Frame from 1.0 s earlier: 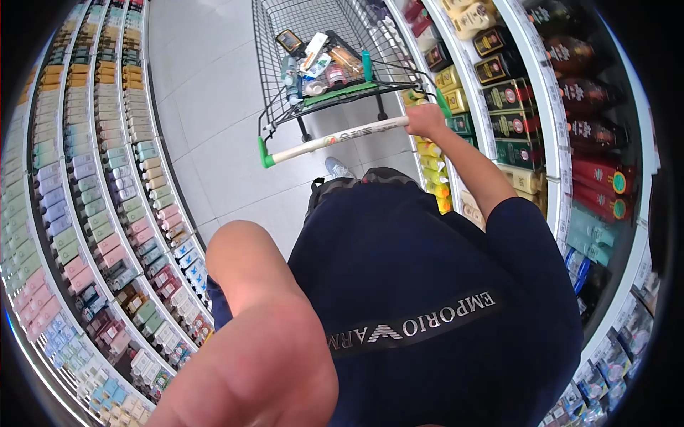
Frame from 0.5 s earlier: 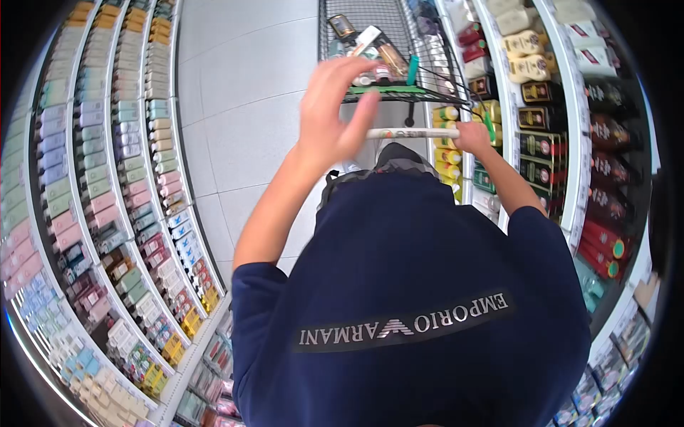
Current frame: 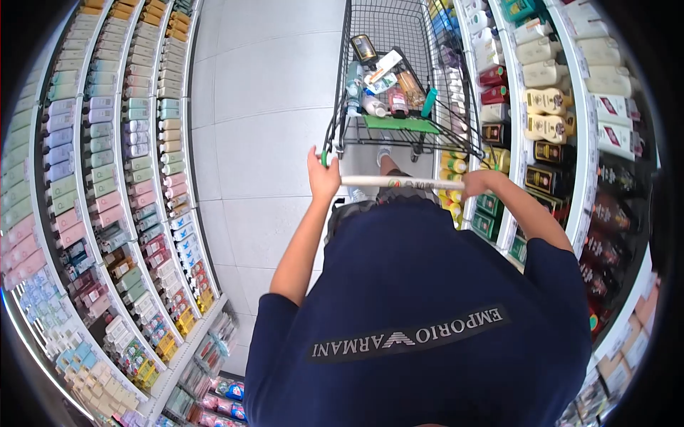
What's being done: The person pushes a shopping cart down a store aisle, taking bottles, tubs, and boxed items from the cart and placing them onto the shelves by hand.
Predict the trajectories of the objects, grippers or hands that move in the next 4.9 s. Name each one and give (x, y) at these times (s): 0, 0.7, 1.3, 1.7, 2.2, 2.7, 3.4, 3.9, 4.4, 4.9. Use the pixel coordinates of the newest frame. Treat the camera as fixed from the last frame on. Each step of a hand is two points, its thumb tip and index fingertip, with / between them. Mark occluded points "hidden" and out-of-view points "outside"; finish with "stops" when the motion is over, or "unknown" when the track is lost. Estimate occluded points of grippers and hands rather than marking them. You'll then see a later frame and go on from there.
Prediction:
wire shopping cart with green trim: (395, 85) (393, 74) (389, 68) (390, 49) (393, 35) (389, 31) (394, 23) (401, 23) stops
black pump bottle with gold label: (363, 48) (363, 48) (364, 49) (363, 35) (402, 21) (527, 87) (555, 179) (561, 188) (555, 190) (560, 179)
left hand: (335, 159)/(314, 147) (337, 169)/(325, 161) (330, 169)/(321, 161) (318, 149)/(313, 139) (313, 117)/(308, 111) (306, 95)/(303, 93) (312, 86)/(310, 80) (471, 139)/(485, 123) (538, 205)/(551, 175) (543, 191)/(552, 167)
right hand: (457, 194)/(463, 187) (379, 82)/(381, 80) (373, 67)/(370, 65) (372, 37)/(371, 32) (420, 20)/(418, 22) (547, 99)/(547, 102) (571, 192)/(569, 198) (571, 201)/(566, 203) (560, 203)/(555, 202) (555, 190)/(560, 189)

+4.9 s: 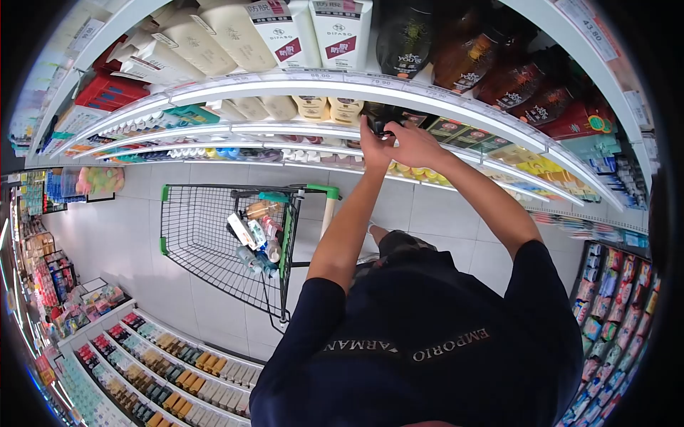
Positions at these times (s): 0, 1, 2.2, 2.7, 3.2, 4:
wire shopping cart with green trim: (235, 237) (235, 237) (232, 242) (208, 250) (189, 251) (158, 249)
left hand: (393, 134)/(365, 116) (315, 254)/(305, 244) (313, 303)/(310, 301) (278, 290)/(276, 292) (241, 290)/(242, 289) (188, 279)/(191, 279)
right hand: (390, 151)/(388, 130) (379, 92)/(384, 86) (317, 210)/(312, 207) (251, 215)/(243, 215) unknown

